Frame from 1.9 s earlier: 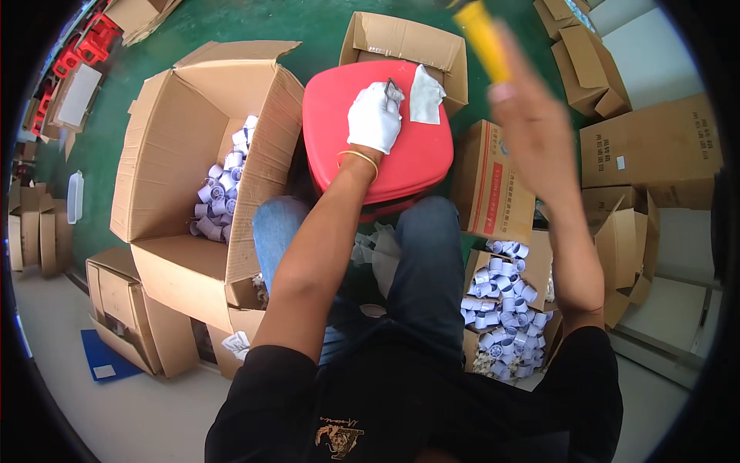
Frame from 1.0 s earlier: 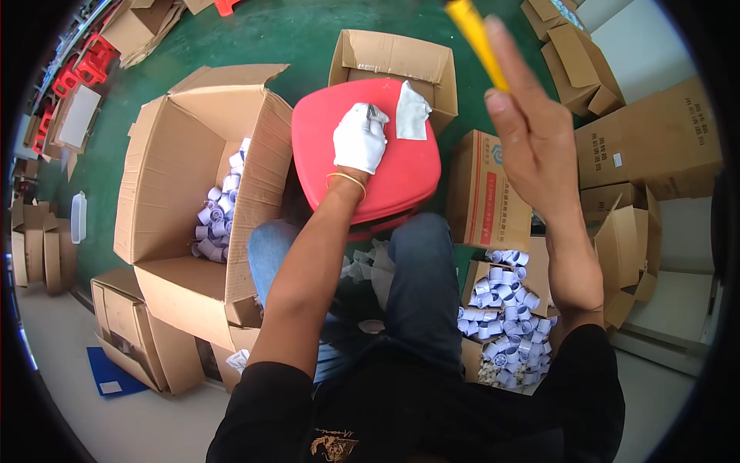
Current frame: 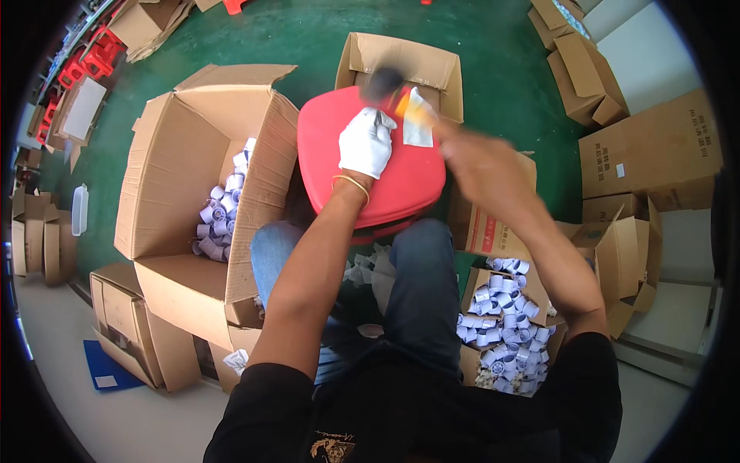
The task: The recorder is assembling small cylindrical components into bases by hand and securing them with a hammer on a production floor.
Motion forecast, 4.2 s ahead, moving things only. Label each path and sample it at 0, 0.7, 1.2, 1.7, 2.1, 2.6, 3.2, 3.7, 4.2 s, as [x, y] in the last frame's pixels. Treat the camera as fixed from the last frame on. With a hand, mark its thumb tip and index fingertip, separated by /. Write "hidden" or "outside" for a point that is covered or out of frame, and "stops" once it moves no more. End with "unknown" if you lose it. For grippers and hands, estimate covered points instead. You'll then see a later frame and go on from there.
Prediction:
yellow-handled rubber mallet: [419, 111] [516, 185] [494, 204] [499, 199] [503, 205] stops
black hex key: [377, 118] [368, 126] [360, 112] [270, 108] [272, 149] [297, 173] [335, 172] [347, 182] [259, 173]
white wiping cloth: [417, 127] [417, 127] [417, 127] [417, 127] [417, 127] [417, 127] [404, 119] [349, 204] [456, 119]
left hand: [379, 131]/[386, 132] [374, 121]/[379, 115] [360, 86]/[367, 83] [233, 72]/[275, 66] [225, 119]/[257, 97] [256, 129]/[301, 116] [306, 126]/[327, 101] [337, 158]/[365, 140] [204, 138]/[243, 119]
right hand: [464, 151]/[445, 110] [513, 203]/[518, 181] [491, 214]/[497, 200] [495, 220]/[508, 208] [478, 257]/[485, 242] [452, 206]/[455, 182] [416, 125]/[414, 113] [359, 204]/[361, 198] [458, 121]/[457, 111]

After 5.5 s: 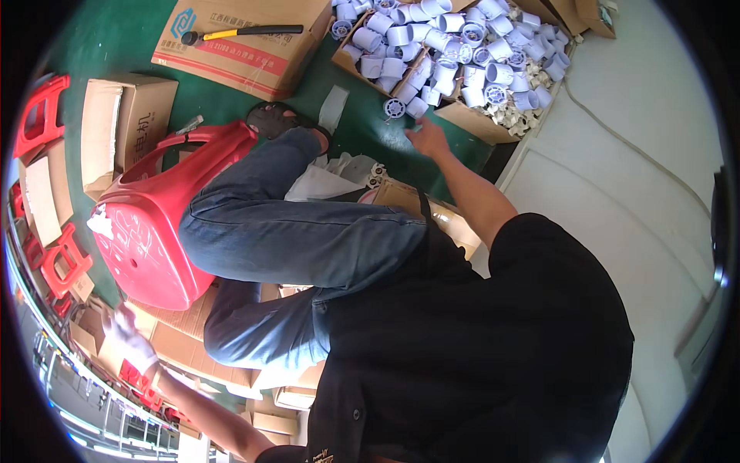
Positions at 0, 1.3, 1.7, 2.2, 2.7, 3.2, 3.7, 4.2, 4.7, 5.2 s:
yellow-handled rubber mallet: [231, 34] [231, 34] [231, 34] [231, 34] [258, 10] [158, 148] [88, 286] [103, 328] [89, 322] [70, 323]
black hex key: hidden [114, 312] [110, 286] [104, 277] [108, 275] [109, 265] [104, 241] [115, 237] [107, 233] hidden
white cylindrical socket: [394, 109] [129, 256] [128, 255] [121, 276] [122, 267] [119, 263] [119, 242] [122, 238] [120, 234] [119, 254]
left hand: [120, 316]/[112, 305] [112, 315]/[107, 313] [106, 290]/[105, 288] [107, 281]/[105, 283] [110, 271]/[108, 264] [112, 263]/[115, 257] [112, 241]/[114, 242] [114, 236]/[114, 238] [114, 234]/[114, 234] [121, 235]/[119, 234]
right hand: [410, 134]/[419, 126] [140, 254]/[114, 249] [145, 248]/[110, 237] [190, 164]/[156, 127] [281, 10]/[284, 2] [204, 129]/[183, 115] [101, 254]/[87, 244] [82, 295]/[66, 284] [93, 278]/[77, 277] [89, 278]/[73, 261]

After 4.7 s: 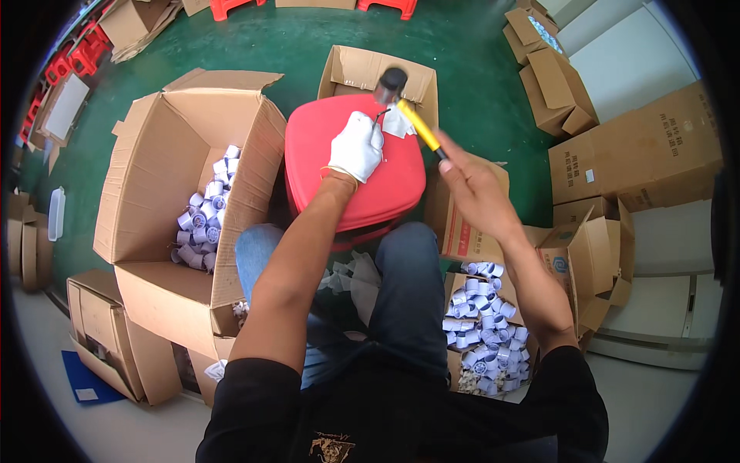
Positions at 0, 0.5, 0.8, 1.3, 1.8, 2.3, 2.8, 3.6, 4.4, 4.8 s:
yellow-handled rubber mallet: [421, 125] [457, 118] [494, 199] [487, 211] [493, 209] stops
black hex key: [377, 120] hidden hidden hidden hidden hidden hidden [332, 110] [345, 111] [352, 110]
white cylindrical socket: [378, 139] [367, 136] [359, 135] [164, 166] hidden hidden hidden hidden hidden hidden
white cylindrical socket: hidden hidden hidden hidden [434, 339] [424, 347] [472, 237] [355, 139] stops
left hand: [375, 128]/[372, 126] [374, 137]/[371, 133] [352, 114]/[354, 115] [148, 147]/[153, 151] [138, 138]/[148, 151] [152, 113]/[139, 108] [240, 90]/[238, 91] [330, 100]/[325, 95] [350, 109]/[344, 105] [357, 115]/[353, 117]
right hand: [454, 163]/[443, 129] [469, 171]/[462, 140] [484, 233]/[488, 213] [479, 227]/[483, 222] [429, 346]/[434, 347] [418, 343]/[419, 356] [460, 257]/[483, 230] [351, 156]/[358, 120] [343, 155]/[355, 122] [345, 153]/[359, 116]

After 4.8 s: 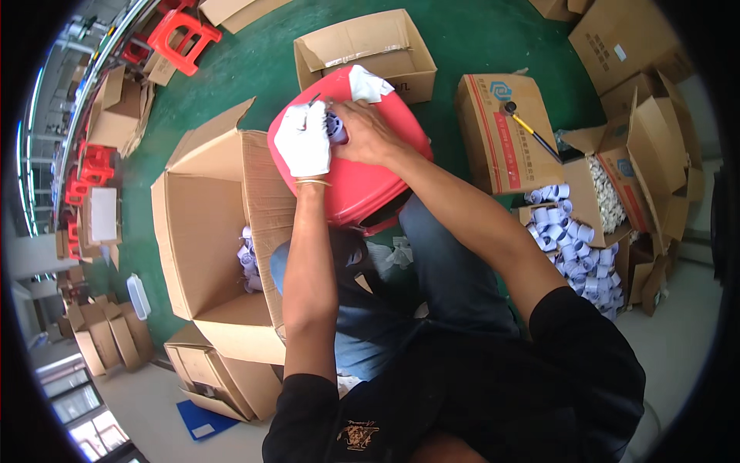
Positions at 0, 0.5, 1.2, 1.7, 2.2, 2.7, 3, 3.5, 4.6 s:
yellow-handled rubber mallet: [527, 128] [522, 127] [505, 125] [341, 53] [488, 118] [540, 154] [536, 131] [545, 141] [545, 141]
black hex key: [313, 103] [313, 104] [313, 106] [333, 92] [317, 103] [202, 173] [183, 216] hidden hidden
white cylindrical socket: [335, 127] [320, 133] [333, 121] [347, 110] [340, 117] [236, 170] [211, 212] [193, 247] hidden
left hand: [318, 105]/[319, 108] [301, 117]/[310, 120] [333, 110]/[325, 106] [340, 102]/[335, 103] [331, 104]/[327, 102] [236, 149]/[237, 160] [214, 192]/[214, 200] [173, 253]/[172, 251] [147, 230]/[144, 232]
right hand: [338, 141]/[332, 100] [535, 154]/[540, 135] [516, 153]/[510, 146] [417, 104]/[396, 73] [516, 158]/[509, 132] [534, 177]/[534, 178] [530, 150]/[533, 148] [547, 210]/[557, 197] [504, 263]/[520, 270]

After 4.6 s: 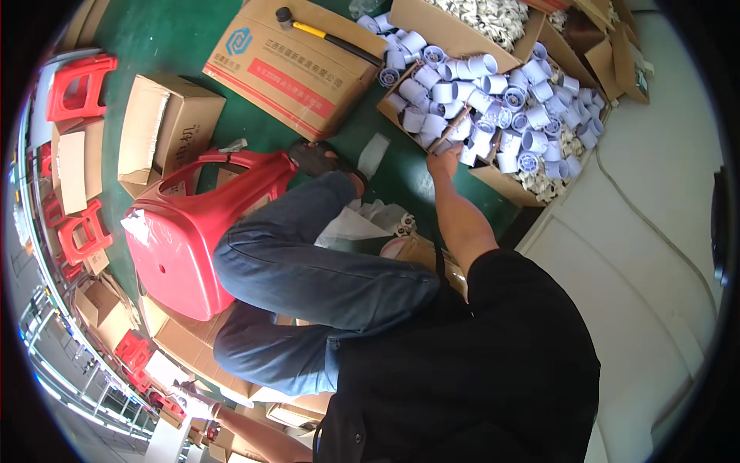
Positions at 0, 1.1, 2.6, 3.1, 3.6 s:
white cylindrical socket: hidden [434, 178] [161, 253] [162, 254] [160, 259]
left hand: [172, 387]/[174, 388] [146, 339]/[143, 337] [140, 275]/[140, 273] [142, 273]/[140, 272] [144, 266]/[143, 266]
right hand: [433, 152]/[458, 145] [429, 189]/[442, 170] [174, 259]/[148, 250] stops

